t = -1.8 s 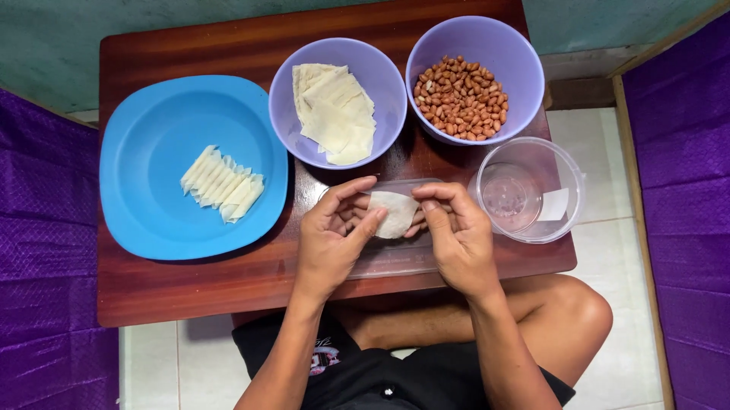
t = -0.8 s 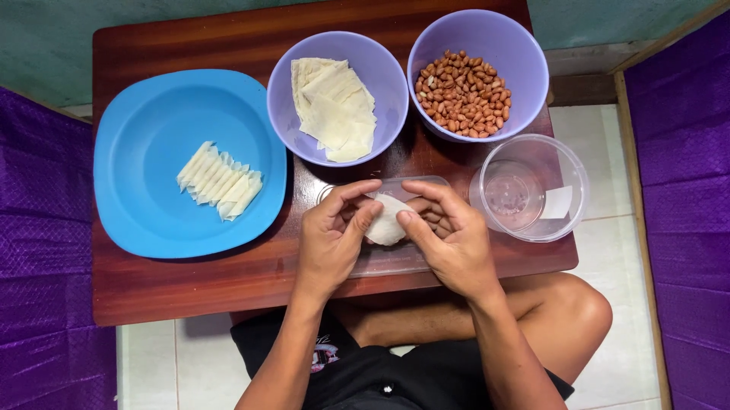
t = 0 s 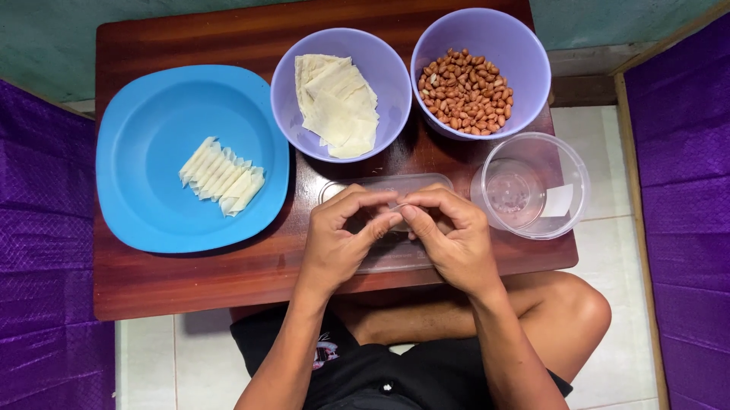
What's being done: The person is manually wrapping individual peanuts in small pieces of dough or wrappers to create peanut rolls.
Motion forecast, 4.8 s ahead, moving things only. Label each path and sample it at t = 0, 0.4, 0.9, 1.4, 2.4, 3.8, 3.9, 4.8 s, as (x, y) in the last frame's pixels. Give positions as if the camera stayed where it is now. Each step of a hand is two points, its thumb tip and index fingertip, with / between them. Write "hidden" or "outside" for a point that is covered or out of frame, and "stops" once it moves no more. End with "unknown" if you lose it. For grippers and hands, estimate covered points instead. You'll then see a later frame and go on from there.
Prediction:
small pale dough wrapper: (398, 210) (397, 213) (400, 218) (400, 215) (382, 222) (392, 216) (393, 216) (386, 219)
left hand: (402, 217)/(399, 194) (395, 211)/(396, 207) (396, 211)/(399, 211) (396, 211)/(396, 204) (380, 217)/(377, 219) stops
right hand: (403, 207)/(398, 204) (403, 208)/(398, 203) (409, 207)/(404, 203) (406, 212)/(405, 204) (395, 223)/(395, 217) (404, 212)/(402, 204) (404, 212)/(402, 204) (394, 220)/(392, 210)

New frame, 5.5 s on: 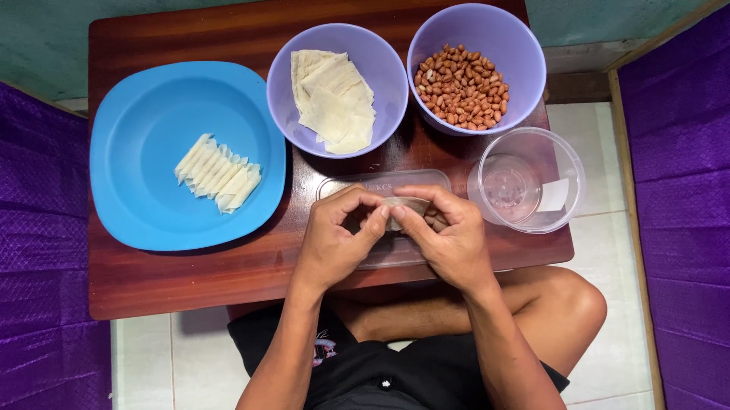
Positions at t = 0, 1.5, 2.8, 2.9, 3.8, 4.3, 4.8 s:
small pale dough wrapper: (400, 210) (390, 204) (384, 230) (384, 232) (398, 224) (399, 226) (387, 227)
left hand: (391, 208)/(392, 212) (388, 210)/(383, 187) (391, 215)/(394, 219) (390, 217)/(391, 220) (379, 221)/(384, 216) (393, 224)/(388, 212) (384, 217)/(376, 244)
right hand: (395, 211)/(393, 195) (400, 223)/(395, 216) (394, 219)/(390, 209) (398, 221)/(391, 215) (409, 214)/(404, 211) (411, 215)/(409, 202) (399, 228)/(394, 223)

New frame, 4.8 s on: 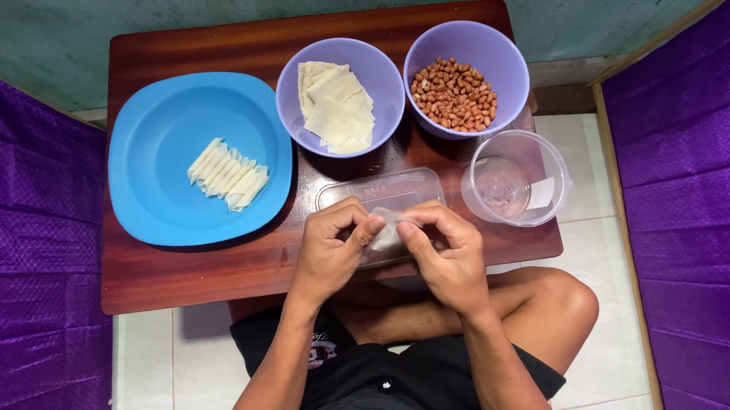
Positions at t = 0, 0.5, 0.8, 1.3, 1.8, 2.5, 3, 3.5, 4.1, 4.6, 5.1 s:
small pale dough wrapper: (387, 228) (395, 215) (401, 220) (381, 217) (383, 219) (406, 212) stops
left hand: (386, 217)/(378, 242) (380, 228)/(377, 224) (356, 210)/(360, 212) (366, 215)/(372, 210) (369, 213)/(376, 208) (442, 124)/(447, 95) (442, 131)/(439, 105) stops
right hand: (399, 227)/(394, 222) (415, 220)/(408, 220) (408, 217)/(404, 211) (390, 220)/(384, 214) (398, 223)/(393, 215) (483, 97)/(481, 82) (458, 95)/(449, 80) (508, 78)/(492, 82) (485, 82)/(475, 86) (483, 81)/(479, 88) (472, 65)/(465, 64)

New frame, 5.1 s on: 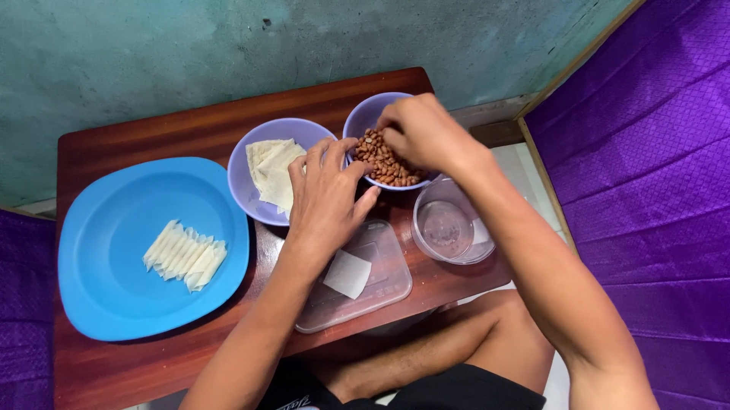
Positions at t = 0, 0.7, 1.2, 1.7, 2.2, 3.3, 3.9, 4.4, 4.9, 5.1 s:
small pale dough wrapper: (347, 274) (347, 274) (342, 266) (339, 264) (338, 264) (339, 266) (333, 265) stops
left hand: (373, 190)/(367, 172) (344, 248)/(348, 232) (339, 290)/(342, 283) (338, 288)/(339, 285) (340, 292)/(340, 284) (339, 289)/(341, 284) (334, 290)/(335, 280) (331, 286)/(333, 281) stops
right hand: (388, 134)/(383, 133) (373, 286)/(362, 277) (350, 284)/(347, 284) (348, 287)/(341, 281) (350, 282)/(338, 280) (346, 288)/(339, 285) (341, 285)/(344, 283) (342, 281)/(342, 280) (338, 276)/(340, 276) (341, 281)/(340, 276)

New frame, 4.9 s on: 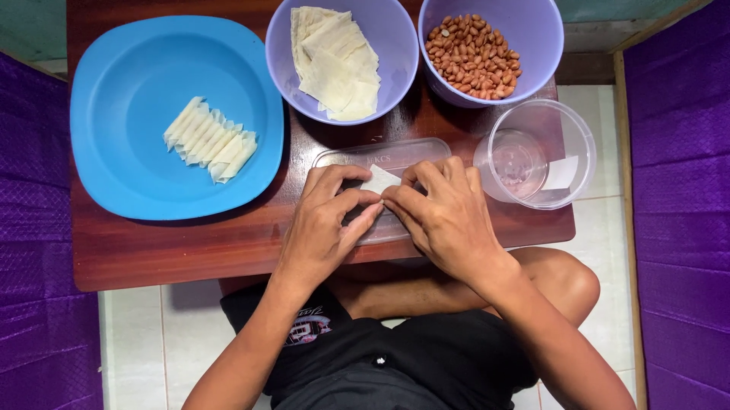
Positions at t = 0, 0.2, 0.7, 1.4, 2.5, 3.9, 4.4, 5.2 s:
small pale dough wrapper: (381, 182) (381, 182) (380, 181) (382, 179) (381, 180) (391, 212) (380, 212) (377, 211)
left hand: (379, 206)/(379, 201) (380, 206)/(378, 200) (378, 204)/(377, 199) (380, 198)/(378, 192) (369, 193)/(369, 178) (393, 220)/(398, 198) (388, 220)/(385, 211) (393, 222)/(385, 214)
right hand: (389, 198)/(389, 199) (391, 206)/(389, 199) (391, 200)/(390, 200) (390, 195)/(388, 192) (387, 189)/(382, 184) (400, 213)/(376, 221) (396, 227)/(390, 205) (395, 228)/(387, 219)

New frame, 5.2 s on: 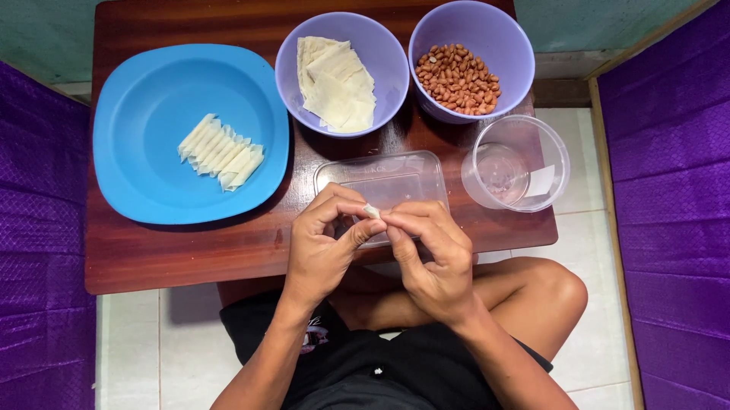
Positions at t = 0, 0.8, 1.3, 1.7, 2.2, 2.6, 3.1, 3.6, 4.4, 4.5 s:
small pale dough wrapper: (373, 213) (381, 245) (381, 237) (386, 233) (388, 234) (402, 226) (423, 222) (434, 219) (430, 210) (417, 212)
left hand: (387, 224)/(380, 217) (397, 265)/(392, 221) (388, 253)/(386, 224) (393, 251)/(392, 226) (397, 236)/(394, 224) (388, 218)/(392, 213) (409, 234)/(414, 231) (415, 234)/(415, 228) (427, 254)/(427, 196) (415, 248)/(417, 196)
right hand: (389, 228)/(382, 220) (390, 250)/(380, 244) (392, 243)/(383, 240) (395, 238)/(385, 239) (395, 237)/(388, 240) (401, 233)/(392, 226) (418, 230)/(408, 225) (430, 226)/(419, 218) (423, 223)/(420, 225) (415, 227)/(413, 227)

